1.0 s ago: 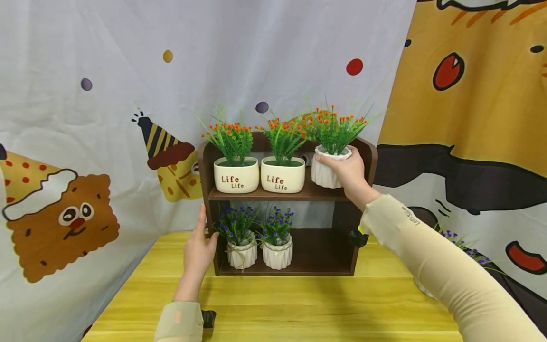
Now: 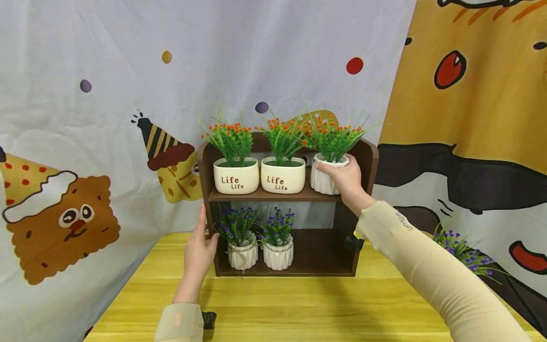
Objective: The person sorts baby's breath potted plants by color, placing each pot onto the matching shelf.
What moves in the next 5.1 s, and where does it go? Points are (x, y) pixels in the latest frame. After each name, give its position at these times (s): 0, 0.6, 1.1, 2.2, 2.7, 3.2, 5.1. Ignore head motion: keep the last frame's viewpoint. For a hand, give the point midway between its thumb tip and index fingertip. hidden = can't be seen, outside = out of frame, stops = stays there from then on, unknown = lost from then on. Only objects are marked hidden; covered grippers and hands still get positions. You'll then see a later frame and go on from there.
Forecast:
purple flowers in white twine-tied pot: (456, 251) (456, 251) (456, 251) (456, 251) (456, 251) (456, 251) (449, 265)
right hand: (333, 157) (332, 157) (344, 150) (465, 143) (505, 178) unknown

